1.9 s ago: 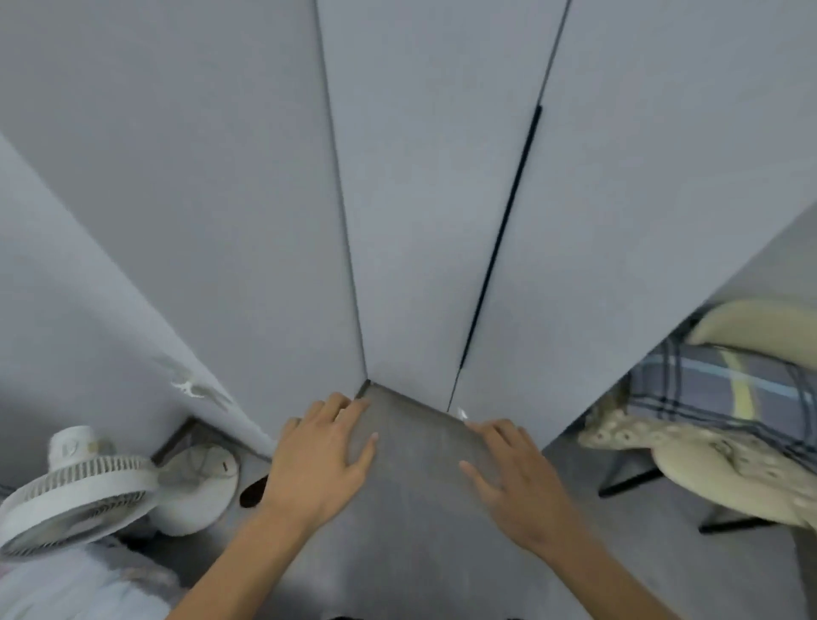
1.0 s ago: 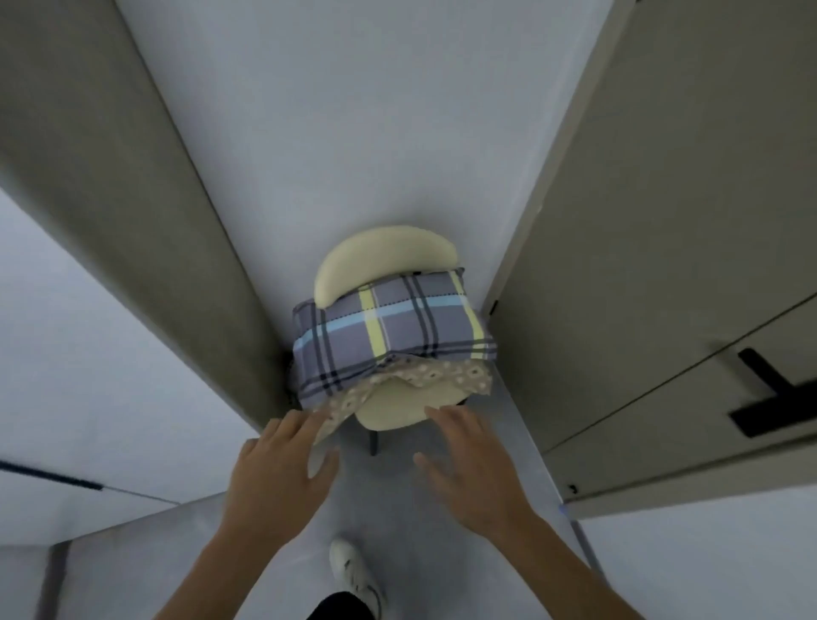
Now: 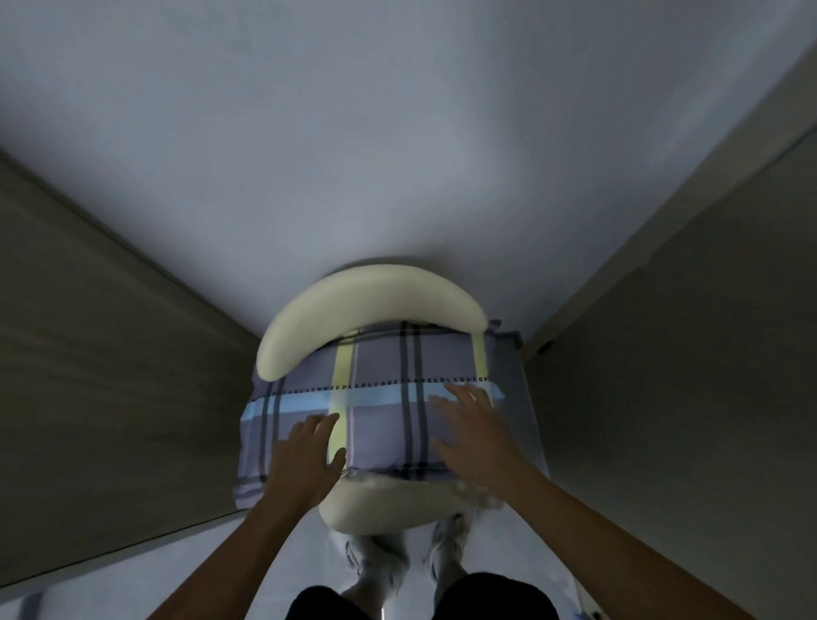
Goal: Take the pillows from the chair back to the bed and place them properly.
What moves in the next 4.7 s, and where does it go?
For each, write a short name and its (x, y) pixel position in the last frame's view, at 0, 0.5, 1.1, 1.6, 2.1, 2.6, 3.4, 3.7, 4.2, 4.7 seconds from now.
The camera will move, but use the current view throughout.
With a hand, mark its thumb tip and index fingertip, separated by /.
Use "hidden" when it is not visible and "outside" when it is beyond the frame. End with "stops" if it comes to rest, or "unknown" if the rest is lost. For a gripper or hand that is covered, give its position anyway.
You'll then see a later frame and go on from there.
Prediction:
purple plaid pillow: (377, 407) (377, 418) (349, 470) outside outside hidden hidden hidden outside outside
left hand: (344, 449)/(333, 416) (341, 443)/(336, 425) (277, 482)/(288, 462) outside outside unknown
right hand: (431, 437)/(434, 394) (424, 431)/(424, 407) (421, 414)/(417, 413) (277, 563)/(252, 577) outside outside unknown

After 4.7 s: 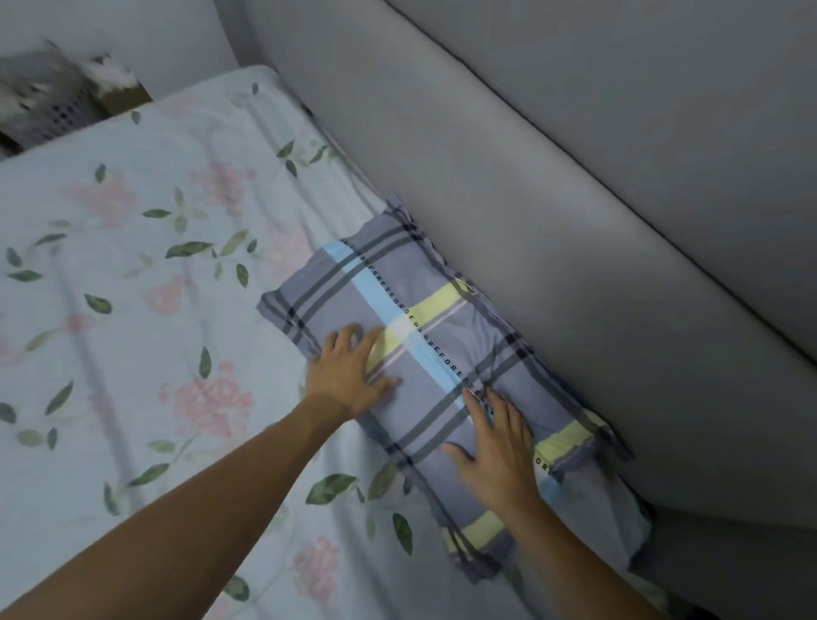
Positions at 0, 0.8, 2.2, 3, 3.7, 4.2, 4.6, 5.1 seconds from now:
purple plaid pillow: (428, 373) (439, 332) stops

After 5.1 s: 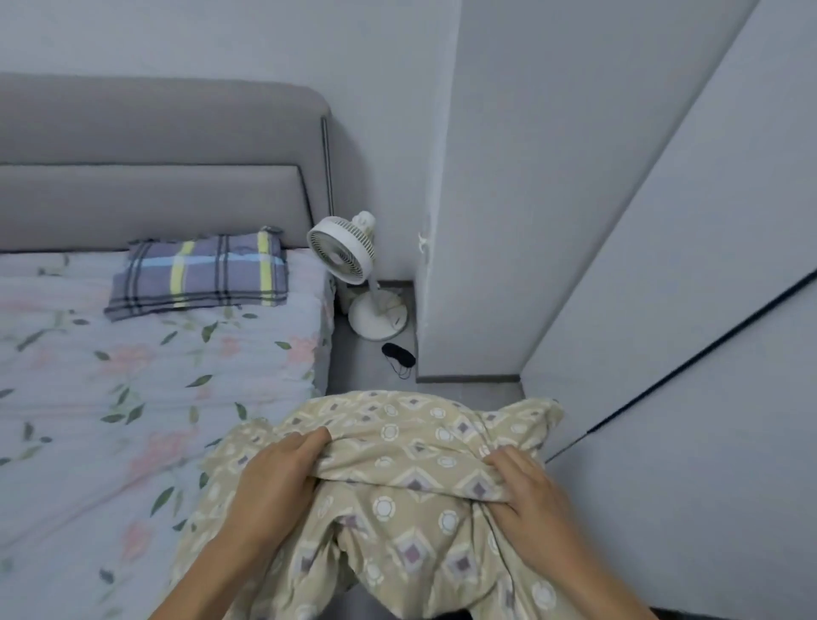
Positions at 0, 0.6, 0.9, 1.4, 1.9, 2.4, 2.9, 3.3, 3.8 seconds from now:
beige diamond-patterned pillow: (396, 486) (234, 317) (184, 288) (123, 253) (125, 285) (119, 286) (29, 267) (36, 282) (47, 274)
left hand: (311, 475)/(321, 458) (151, 340)/(156, 327) (110, 317)/(107, 299) (62, 272)/(57, 262) (115, 306)/(85, 329) (80, 298)/(62, 303) (66, 267)/(31, 286) (92, 291)/(60, 296) (94, 287)/(65, 294)
right hand: (488, 498)/(482, 471) (294, 281)/(278, 271) (237, 254)/(222, 246) (159, 222)/(148, 216) (133, 264)/(119, 256) (114, 266)/(98, 261) (70, 268)/(51, 254) (92, 287)/(78, 274) (131, 277)/(128, 275)

